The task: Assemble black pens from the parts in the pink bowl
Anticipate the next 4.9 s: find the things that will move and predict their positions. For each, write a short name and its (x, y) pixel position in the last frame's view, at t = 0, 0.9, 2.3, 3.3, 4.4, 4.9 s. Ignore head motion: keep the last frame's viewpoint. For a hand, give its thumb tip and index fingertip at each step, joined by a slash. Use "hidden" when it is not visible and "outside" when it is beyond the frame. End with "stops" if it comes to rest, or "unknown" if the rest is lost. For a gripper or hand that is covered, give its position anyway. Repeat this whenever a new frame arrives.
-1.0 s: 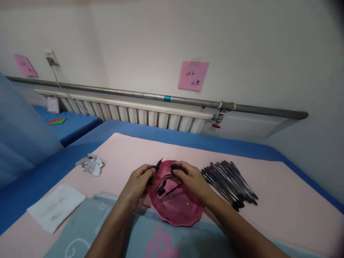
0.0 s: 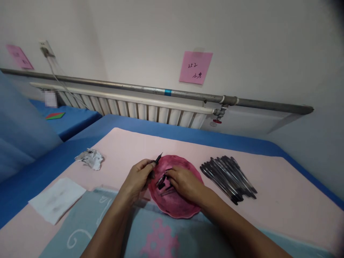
black pen with clear barrel: (154, 166) (154, 166) (153, 165) (164, 173) stops
left hand: (156, 163)/(156, 167) (157, 163)/(156, 167) (156, 163)/(155, 166) (166, 169)/(163, 177) (169, 173)/(164, 174) (168, 174)/(164, 176)

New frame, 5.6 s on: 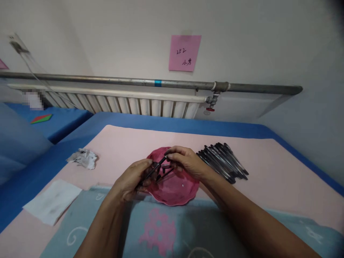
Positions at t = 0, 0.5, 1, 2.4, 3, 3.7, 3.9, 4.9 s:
black pen with clear barrel: (155, 168) (157, 167) (156, 166) (150, 164) (152, 168) (162, 161) (178, 154) (232, 173)
clear pen cap with black clip: (167, 166) (167, 166) (167, 166) (165, 152) (161, 163) (171, 148) (191, 136) hidden
left hand: (156, 160)/(157, 169) (161, 166)/(158, 171) (158, 166)/(161, 167) (153, 166)/(151, 168) (154, 171)/(155, 171) (167, 164)/(165, 163) (166, 163)/(165, 159) unknown
right hand: (167, 155)/(166, 156) (168, 154)/(170, 156) (169, 151)/(173, 155) (174, 153)/(167, 150) (170, 162)/(159, 162) (165, 157)/(162, 156) (184, 147)/(181, 147) (242, 175)/(234, 171)

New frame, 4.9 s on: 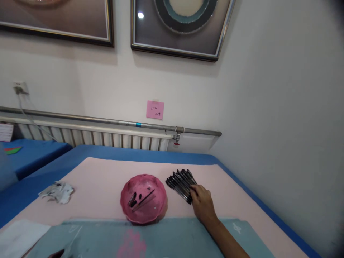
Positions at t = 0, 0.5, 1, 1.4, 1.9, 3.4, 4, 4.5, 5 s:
clear pen barrel: (145, 203) (145, 203) (145, 203) (145, 203) (145, 203) (145, 203) (145, 203) (144, 195) (143, 187)
thin black ink refill: (145, 198) (145, 198) (145, 198) (145, 198) (145, 198) (145, 198) (145, 198) (145, 198) (148, 190)
long teal patterned cushion: (156, 242) outside outside outside outside (154, 234) stops

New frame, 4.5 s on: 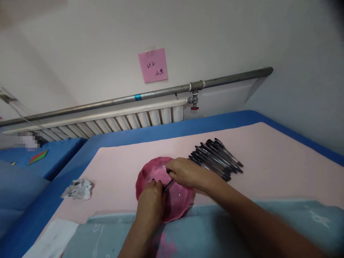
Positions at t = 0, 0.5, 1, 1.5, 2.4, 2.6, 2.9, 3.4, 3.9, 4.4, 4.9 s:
clear pen barrel: (163, 182) (159, 176) (154, 170) (158, 171) (148, 168) (148, 170) (148, 170) (149, 169) (139, 176) (139, 172) (138, 170)
thin black ink refill: (169, 185) (167, 178) (158, 165) (177, 141) (173, 150) (172, 150) (172, 152) (153, 166) hidden hidden hidden
small black pen end plug: (159, 182) (159, 182) (159, 182) (159, 182) (159, 182) (159, 182) (159, 182) (159, 182) (159, 182) (156, 179) (153, 176)
left hand: (163, 191)/(163, 190) (163, 191)/(164, 190) (158, 177)/(157, 177) (156, 179)/(159, 173) (141, 174)/(139, 171) (142, 175)/(141, 171) (143, 175)/(140, 171) (141, 170)/(144, 171) (139, 171)/(141, 170) (138, 171)/(137, 168) (137, 170)/(135, 168)
right hand: (173, 173)/(171, 176) (172, 162)/(171, 167) (159, 168)/(158, 170) (174, 142)/(175, 144) (169, 151)/(171, 150) (169, 151)/(170, 151) (166, 154)/(167, 155) (163, 157)/(162, 159) (164, 169)/(163, 173) (161, 184)/(161, 186) (156, 177)/(151, 178)

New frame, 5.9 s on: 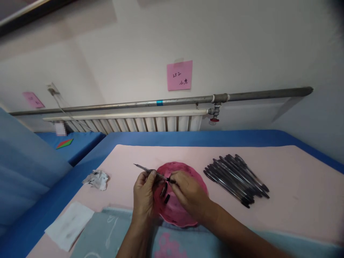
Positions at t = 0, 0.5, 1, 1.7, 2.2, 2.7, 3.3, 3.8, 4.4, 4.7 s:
clear pen barrel: (152, 173) (152, 175) (152, 176) (153, 175) (154, 175) (148, 173) (165, 177) (172, 179) (172, 181) (170, 182)
small black pen end plug: (169, 180) (169, 181) (169, 181) (169, 181) (170, 180) (156, 189) hidden hidden hidden hidden
black pen grip sleeve: (167, 199) (167, 199) (167, 199) (167, 199) (167, 199) (166, 200) (182, 160) (182, 161) (178, 167) (174, 172)
left hand: (157, 170)/(154, 175) (158, 170)/(154, 176) (157, 170)/(154, 176) (158, 171)/(155, 176) (158, 171)/(156, 176) (151, 169)/(152, 169) (167, 177)/(170, 179) (172, 179)/(175, 185) (174, 179)/(176, 183) (172, 179)/(171, 179)
right hand: (174, 181)/(170, 186) (174, 183)/(168, 188) (173, 184)/(169, 188) (172, 184)/(166, 179) (172, 183)/(166, 181) (168, 200)/(164, 202) (182, 163)/(180, 158) (183, 162)/(184, 158) (179, 167)/(181, 162) (176, 171)/(176, 163)

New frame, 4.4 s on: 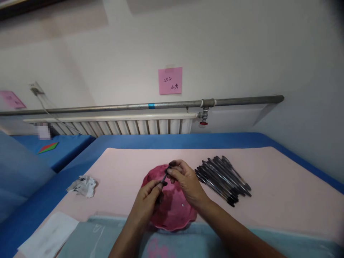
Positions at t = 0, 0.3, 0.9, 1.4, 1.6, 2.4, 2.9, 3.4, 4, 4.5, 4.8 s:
black pen grip sleeve: (168, 170) (164, 174) (158, 174) (159, 175) (160, 174) (164, 178) (165, 178) (163, 178) (163, 178) (163, 178) (161, 175)
small metal pen tip cone: (172, 180) (172, 180) (172, 180) (171, 177) (170, 176) (168, 171) (168, 173) (166, 171) (166, 172) (166, 173) (164, 170)
left hand: (164, 182)/(166, 186) (162, 182)/(161, 182) (156, 179)/(157, 176) (157, 180)/(158, 178) (157, 180)/(158, 178) (162, 182)/(163, 181) (163, 181)/(164, 182) (162, 181)/(163, 181) (162, 181)/(163, 182) (162, 181)/(163, 182) (159, 179)/(159, 180)
right hand: (169, 169)/(171, 165) (165, 174)/(166, 166) (170, 168)/(168, 168) (175, 184)/(169, 187) (172, 173)/(166, 171) (168, 170)/(168, 163) (166, 170)/(169, 171) (167, 170)/(165, 168) stops

